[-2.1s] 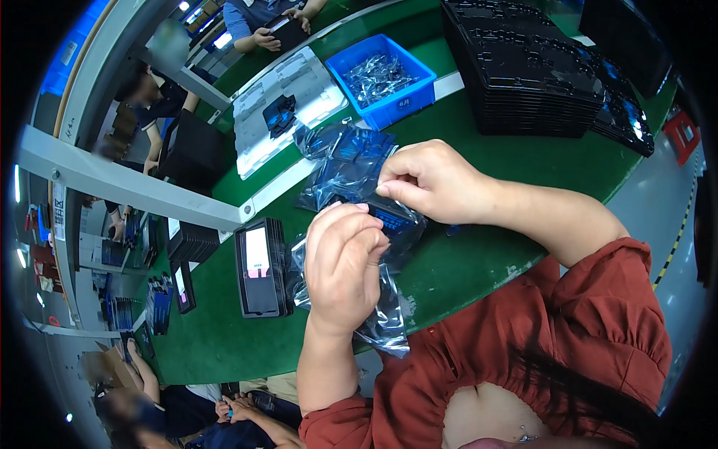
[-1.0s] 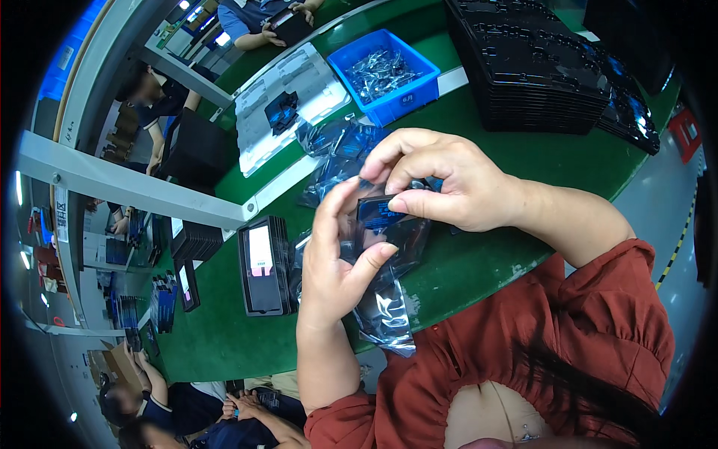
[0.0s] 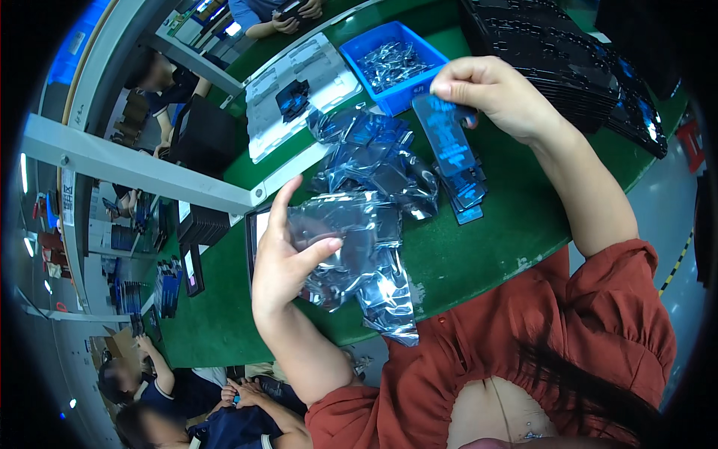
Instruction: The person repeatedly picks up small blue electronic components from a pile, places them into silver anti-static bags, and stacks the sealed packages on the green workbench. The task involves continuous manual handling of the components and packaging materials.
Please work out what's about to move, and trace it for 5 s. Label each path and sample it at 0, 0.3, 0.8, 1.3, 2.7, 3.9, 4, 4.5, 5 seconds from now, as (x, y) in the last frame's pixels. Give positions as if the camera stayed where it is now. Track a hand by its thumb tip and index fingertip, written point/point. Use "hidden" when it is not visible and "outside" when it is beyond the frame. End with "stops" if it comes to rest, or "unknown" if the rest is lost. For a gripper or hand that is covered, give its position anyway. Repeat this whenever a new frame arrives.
silver anti-static bag: (348, 233) (358, 235) (351, 244) (321, 234) (331, 228) hidden hidden hidden hidden
blue and black flat component: (444, 132) (466, 174) (456, 170) stops
heap of empty silver bags: (381, 292) (381, 292) (371, 286) (319, 273) (320, 299) stops
stack of black phone frames: (256, 236) (256, 236) (272, 234) (242, 243) (233, 262) (239, 260) stops
silver anti-static bag: (402, 183) (402, 183) (402, 183) (402, 183) (377, 191) (363, 275) (369, 268) (379, 252) (398, 261)
blue and black flat component: hidden hidden hidden hidden hidden hidden (367, 244) (378, 231) (408, 257)
left hand: (342, 243)/(302, 179) (361, 241)/(323, 180) (292, 255)/(266, 234) (256, 248)/(234, 230) (248, 225)/(230, 209) (313, 197)/(330, 182) (359, 208)/(353, 171) (359, 198)/(363, 184) (393, 220)/(392, 220)
right hand: (433, 89)/(437, 105) (448, 141)/(459, 137) (414, 284)/(374, 257) (351, 292)/(319, 262) (357, 163)/(341, 150) (372, 248)/(349, 239) (391, 290)/(371, 281) (416, 294)/(405, 281) (413, 216)/(409, 205)

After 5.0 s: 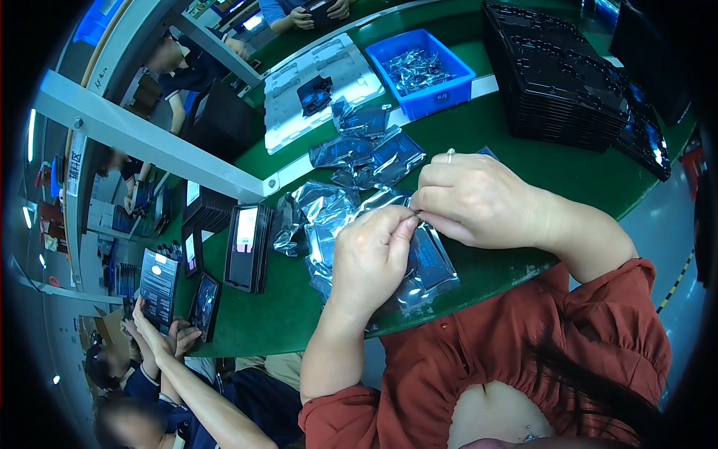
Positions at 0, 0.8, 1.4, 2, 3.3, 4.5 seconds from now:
silver anti-static bag: (415, 258) (379, 236) (399, 235) (404, 224) (389, 219) (397, 224)
blue and black flat component: (424, 256) (374, 231) (396, 232) (405, 222) (479, 176) (472, 184)
silver anti-static bag: (204, 303) (204, 303) (204, 303) (204, 303) (204, 303) (194, 278)
left hand: (412, 219)/(410, 219) (333, 188)/(349, 192) (364, 201)/(362, 177) (400, 227)/(396, 226) (348, 202)/(340, 189) (192, 280)/(182, 275)
right hand: (432, 216)/(430, 205) (419, 140)/(419, 134) (399, 209)/(403, 225) (403, 182)/(409, 183) (468, 140)/(475, 146) (463, 176)/(456, 162)

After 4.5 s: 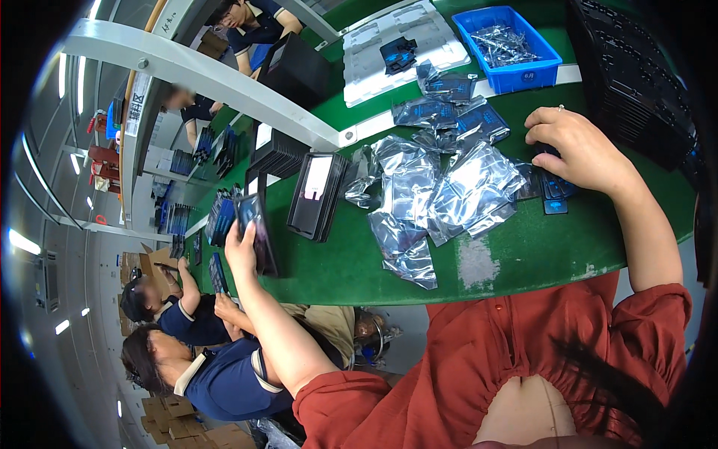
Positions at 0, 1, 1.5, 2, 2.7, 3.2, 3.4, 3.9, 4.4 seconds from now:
blue and black flat component: (550, 168) (547, 173) (547, 175) (550, 179) (576, 143) stops
black phone frame: (257, 236) (309, 194) (315, 192) stops
silver anti-static bag: (252, 221) (309, 182) (313, 179) (313, 178) (531, 185) (523, 219) (517, 238) (456, 193) (479, 190)
blue and black flat component: (251, 216) (308, 177) (312, 175) (311, 174) (494, 187) (507, 229) (508, 245) (432, 193) (468, 190)
left hand: (250, 223)/(240, 217) (301, 184)/(285, 174) (308, 180)/(293, 171) (296, 174)/(291, 175) (473, 153)/(481, 133) (510, 189)/(505, 189) (514, 205)/(509, 208) (409, 134)/(422, 147) (439, 146)/(448, 152)
right hand: (543, 159)/(538, 143) (542, 168)/(536, 151) (544, 170)/(537, 152) (539, 170)/(535, 155) (516, 180)/(510, 154) (516, 197)/(526, 191) (524, 219)/(537, 208) (506, 349)/(524, 334) (521, 36)/(515, 32)

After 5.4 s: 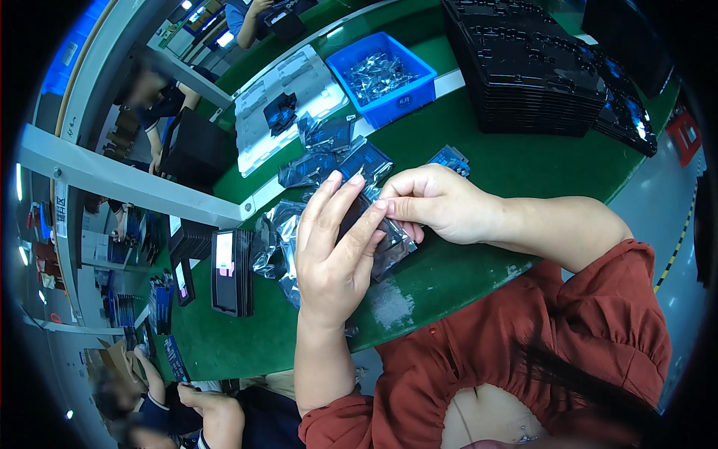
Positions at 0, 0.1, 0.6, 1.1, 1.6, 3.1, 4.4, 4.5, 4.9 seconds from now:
silver anti-static bag: (381, 233) (382, 234) (382, 239) (392, 241) (399, 260) stops
blue and black flat component: (370, 224) (371, 225) (380, 234) (378, 228) (382, 216) (436, 183) stops
silver anti-static bag: (309, 171) (309, 171) (309, 171) (309, 171) (309, 171) (270, 182) (391, 290) (391, 301) (321, 261)
blue and black flat component: (312, 168) (312, 168) (312, 168) (312, 168) (312, 168) (276, 179) (398, 291) (398, 302) (321, 251)
left hand: (378, 230)/(382, 201) (389, 233)/(383, 207) (371, 233)/(374, 221) (371, 244)/(367, 243) (391, 241)/(382, 221) (241, 208)/(263, 211) (390, 253)/(389, 256) (394, 258)/(394, 262) (284, 212)/(293, 223)
right hand: (378, 202)/(387, 224) (378, 203)/(385, 225) (377, 209)/(384, 228) (385, 208)/(380, 198) (385, 226)/(392, 221) (295, 153)/(295, 147) (410, 263)/(422, 246) (407, 274)/(428, 254) (446, 365)/(449, 347)

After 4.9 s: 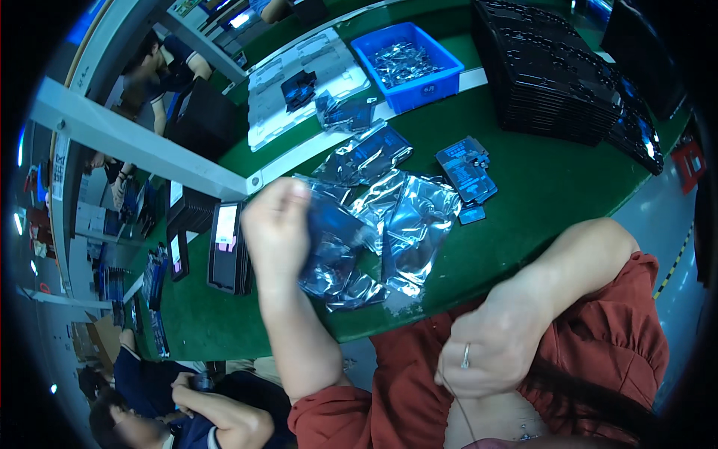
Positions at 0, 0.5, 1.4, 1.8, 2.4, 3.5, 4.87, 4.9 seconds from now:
silver anti-static bag: (334, 238) (355, 226) (393, 208) (394, 224) (377, 196) (300, 216) (286, 208) (286, 208)
blue and black flat component: (333, 228) (359, 218) (393, 199) (389, 206) (389, 155) (472, 144) stops
silver anti-static bag: (367, 156) (367, 156) (367, 156) (367, 156) hidden (354, 163) (407, 269) (407, 274)
blue and black flat component: (376, 152) (376, 152) (376, 152) (376, 152) hidden (364, 161) (411, 268) (411, 271)
left hand: (301, 183)/(308, 196) (321, 183)/(330, 186) (388, 215)/(378, 209) (384, 215)/(384, 205) (346, 189)/(333, 167) (267, 205)/(263, 188) (401, 223)/(397, 227) (402, 226)/(399, 230)
right hand: (459, 352)/(465, 333) (388, 85)/(379, 59) (385, 161)/(396, 166) (392, 202)/(393, 192) (405, 128)/(404, 138) (400, 171)/(370, 130) (420, 232)/(427, 218) (422, 236)/(429, 221)

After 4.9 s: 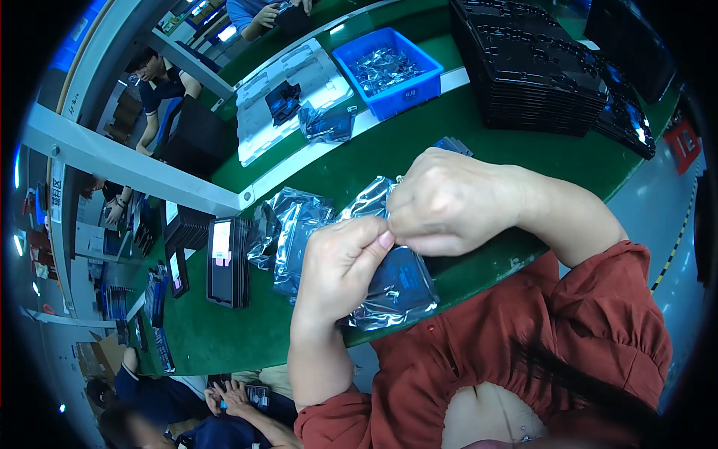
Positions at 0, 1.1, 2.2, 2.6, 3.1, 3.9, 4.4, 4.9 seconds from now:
silver anti-static bag: (393, 283) (341, 234) (382, 214) (387, 224) (338, 218) (282, 231) (272, 221) (272, 221)
blue and black flat component: (401, 278) (353, 226) (375, 203) (375, 201) (421, 128) (437, 172) stops
silver bag with blue component: (328, 123) (328, 123) (328, 123) (328, 123) (328, 123) (313, 121) (327, 237) (361, 238)
left hand: (388, 234)/(386, 238) (313, 197)/(319, 188) (371, 220)/(368, 217) (384, 228)/(376, 210) (301, 204)/(289, 181) (275, 198)/(264, 183) (275, 187)/(327, 182) (336, 211)/(338, 203)
right hand: (408, 243)/(415, 228) (362, 120)/(376, 114) (378, 184)/(375, 175) (381, 207)/(389, 198) (415, 84)/(414, 101) (344, 139)/(340, 136) (383, 196)/(369, 188) (415, 264)/(416, 250)

